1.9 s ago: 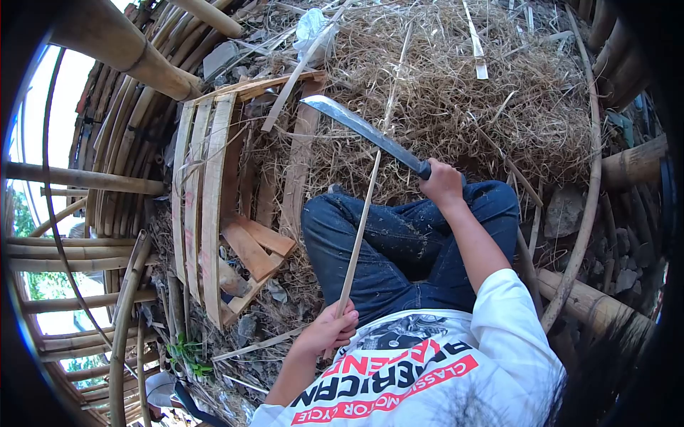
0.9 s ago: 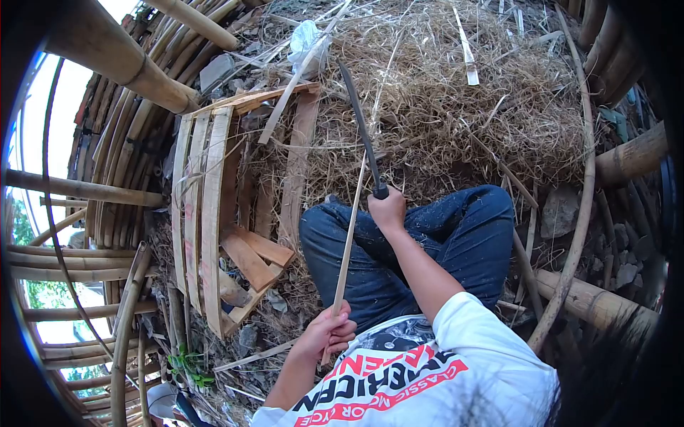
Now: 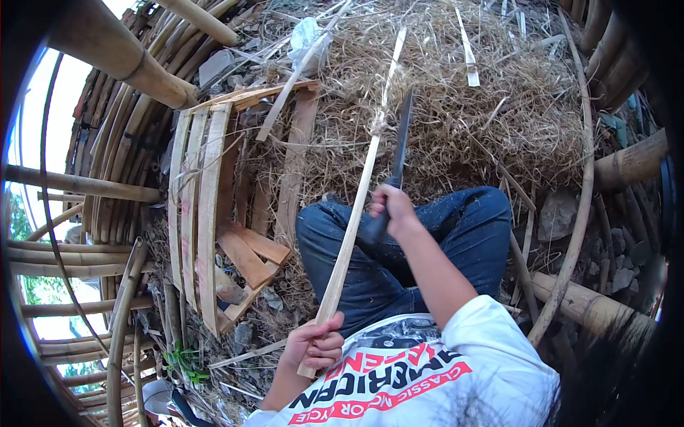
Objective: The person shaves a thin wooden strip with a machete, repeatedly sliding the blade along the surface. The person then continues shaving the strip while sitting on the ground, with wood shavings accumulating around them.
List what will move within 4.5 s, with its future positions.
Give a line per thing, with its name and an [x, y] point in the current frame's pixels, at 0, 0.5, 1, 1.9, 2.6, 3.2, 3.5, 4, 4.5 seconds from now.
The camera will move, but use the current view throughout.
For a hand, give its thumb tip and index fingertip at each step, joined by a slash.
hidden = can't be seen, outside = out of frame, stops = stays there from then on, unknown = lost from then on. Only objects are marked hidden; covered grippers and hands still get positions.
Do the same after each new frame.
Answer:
machete with black handle: [400, 158] [434, 192] [323, 278] [326, 286] [350, 217] [337, 238] [359, 193] [346, 211] [336, 247]
long thin wooden strip: [362, 190] [364, 180] [365, 219] [377, 215] [372, 215] [379, 208] [375, 204] [376, 192] [378, 188]
left hand: [325, 321]/[324, 324] [343, 316]/[341, 308] [351, 346]/[356, 321] [375, 342]/[366, 323] [371, 346]/[362, 327] [371, 348]/[363, 327] [366, 345]/[356, 326] [347, 323]/[350, 322] [351, 313]/[351, 319]
right hand: [375, 186]/[381, 192] [419, 248]/[423, 247] [401, 302]/[404, 292] [399, 299]/[404, 291] [416, 247]/[423, 241] [398, 265]/[405, 256] [419, 223]/[423, 215] [414, 224]/[417, 215] [399, 279]/[404, 268]

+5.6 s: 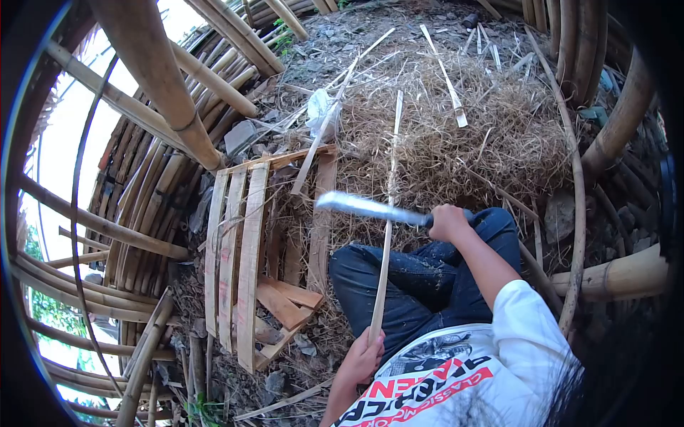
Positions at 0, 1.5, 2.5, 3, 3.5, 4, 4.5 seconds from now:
machete with black handle: [383, 211] [384, 277] [356, 289] [348, 297] [370, 307] [396, 233] [357, 285]
left hand: [382, 334]/[383, 336] [397, 344]/[387, 329] [391, 345]/[380, 327] [378, 341]/[367, 324] [369, 346]/[358, 329] [369, 348]/[357, 327] [371, 341]/[361, 324]
right hand: [434, 228]/[434, 220] [429, 286]/[435, 280] [426, 304]/[426, 299] [421, 315]/[421, 309] [421, 312]/[422, 307] [447, 265]/[449, 263] [428, 298]/[425, 292]

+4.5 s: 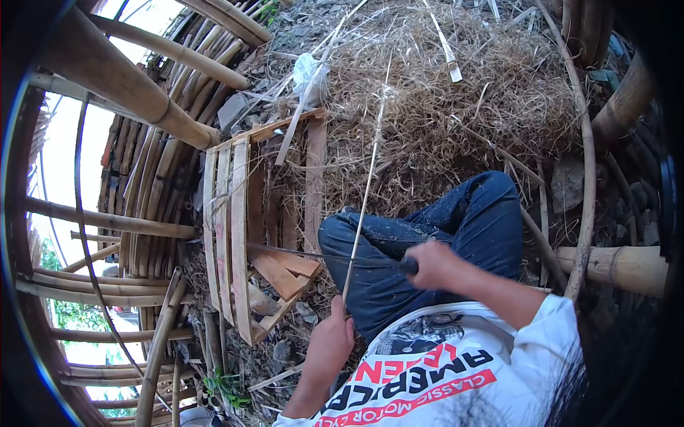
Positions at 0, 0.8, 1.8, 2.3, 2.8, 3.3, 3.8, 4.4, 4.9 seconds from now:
machete with black handle: [337, 257] [353, 247] [365, 172] [315, 257] [316, 253] [331, 250] [329, 262] [343, 240] [384, 180]
long thin wooden strip: [369, 181] [363, 181] [343, 188] [355, 176] [356, 172] [356, 177] [361, 185] [369, 189] [379, 185]
left hand: [350, 317]/[339, 299] [345, 313]/[337, 296] [318, 309]/[314, 284] [324, 311]/[318, 286] [321, 310]/[317, 285] [337, 309]/[323, 288] [361, 299]/[340, 290] [366, 300]/[357, 294] [365, 308]/[357, 301]
right hand: [412, 272]/[410, 265] [407, 260]/[404, 250] [411, 206]/[414, 203] [387, 258]/[384, 249] [391, 248]/[388, 237] [400, 256]/[400, 248] [394, 288]/[396, 273] [412, 269]/[413, 257] [438, 208]/[441, 199]

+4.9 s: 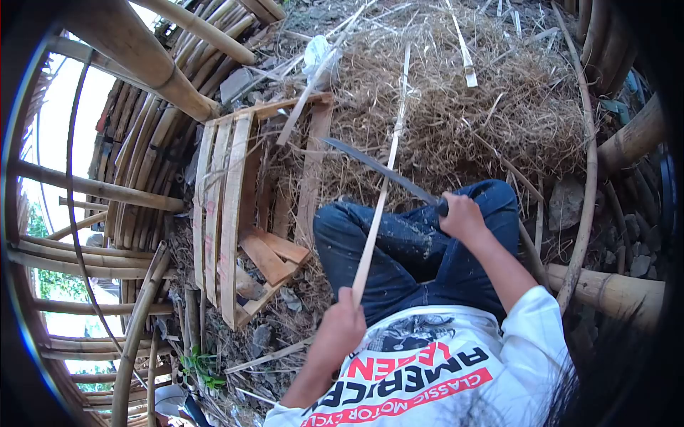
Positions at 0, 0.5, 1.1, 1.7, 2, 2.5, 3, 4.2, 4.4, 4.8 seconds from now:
machete with black handle: [390, 174] [349, 215] [335, 240] [349, 231] [326, 248] [353, 213] [399, 156] [376, 167] [347, 209] [376, 152]
long thin wooden strip: [387, 179] [376, 170] [380, 165] [387, 165] [382, 170] [389, 166] [392, 166] [379, 156] stops
left hand: [359, 304]/[351, 295] [363, 304]/[349, 300] [374, 307]/[361, 296] [384, 306]/[371, 287] [371, 318]/[358, 301] [384, 313]/[372, 294] [379, 311]/[368, 295] [363, 296]/[351, 284] stops
right hand: [441, 210]/[445, 201] [415, 229]/[418, 218] [403, 269]/[410, 258] [403, 278]/[411, 265] [399, 251]/[402, 238] [404, 264]/[409, 255] [439, 203]/[442, 198] [429, 205]/[431, 198] [401, 242]/[405, 231] [420, 194]/[424, 188]

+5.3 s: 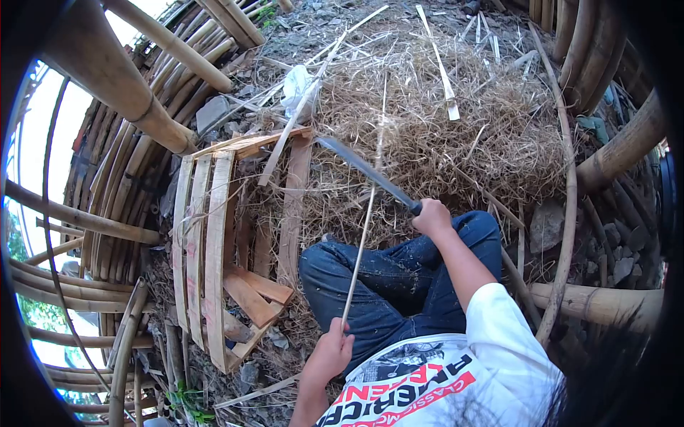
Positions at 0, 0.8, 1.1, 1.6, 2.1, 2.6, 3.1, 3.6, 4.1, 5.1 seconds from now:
machete with black handle: [372, 174] [359, 218] [390, 242] [393, 237] [352, 264] [381, 202] [335, 257] [348, 223] [342, 241] [346, 245]
long thin wooden strip: [372, 197] [370, 209] [357, 211] [362, 229] [374, 226] [373, 245] [369, 232] [374, 231] [369, 233] [368, 224]
left hand: [354, 336]/[345, 327] [363, 344]/[349, 337] [339, 330]/[324, 328] [354, 338]/[346, 335] [367, 332]/[366, 331] [367, 345]/[369, 344] [356, 340]/[360, 343] [361, 345]/[364, 347] [351, 350]/[356, 351] [349, 330]/[357, 334]
right hand: [415, 214]/[419, 208] [409, 254]/[414, 247] [397, 289]/[405, 293] [393, 287]/[400, 292] [402, 293]/[405, 289] [413, 252]/[421, 253] [392, 286]/[397, 280] [394, 273]/[398, 270] [406, 264]/[406, 259] [378, 304]/[395, 295]

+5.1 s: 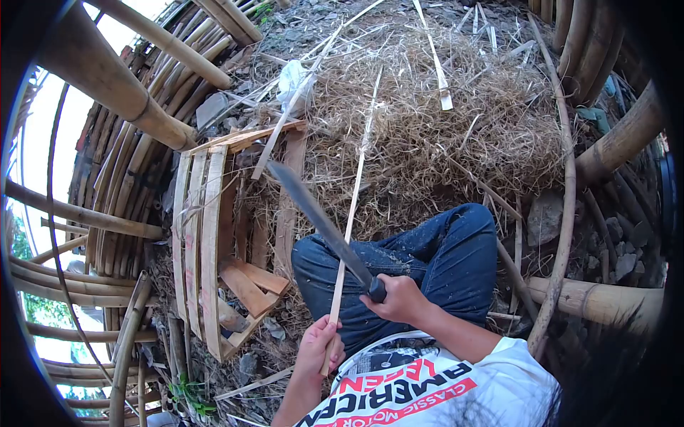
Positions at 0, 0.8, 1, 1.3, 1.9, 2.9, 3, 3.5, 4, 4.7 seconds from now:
machete with black handle: [331, 235] [382, 184] [317, 253] [295, 303] [312, 293] [322, 239] [356, 189] [366, 175] [398, 153] [315, 279]
long thin wooden strip: [352, 213] [343, 216] [345, 216] [355, 224] [359, 222] [352, 227] [356, 223] [355, 225] [348, 230] [351, 229]
left hand: [332, 318]/[341, 323] [316, 329]/[328, 335] [319, 323]/[329, 327] [339, 336]/[344, 337] [350, 337]/[348, 336] [341, 343]/[338, 343] [346, 347]/[344, 348] [342, 345]/[340, 347] [332, 350]/[334, 349] [355, 348]/[343, 339]
right hand: [363, 294]/[381, 286] [404, 241]/[411, 239] [378, 296]/[382, 285] [372, 321]/[375, 308] [387, 303]/[387, 296] [388, 269]/[392, 267] [398, 238]/[403, 238] [398, 224]/[404, 225] [409, 200]/[417, 202] [371, 320]/[383, 308]

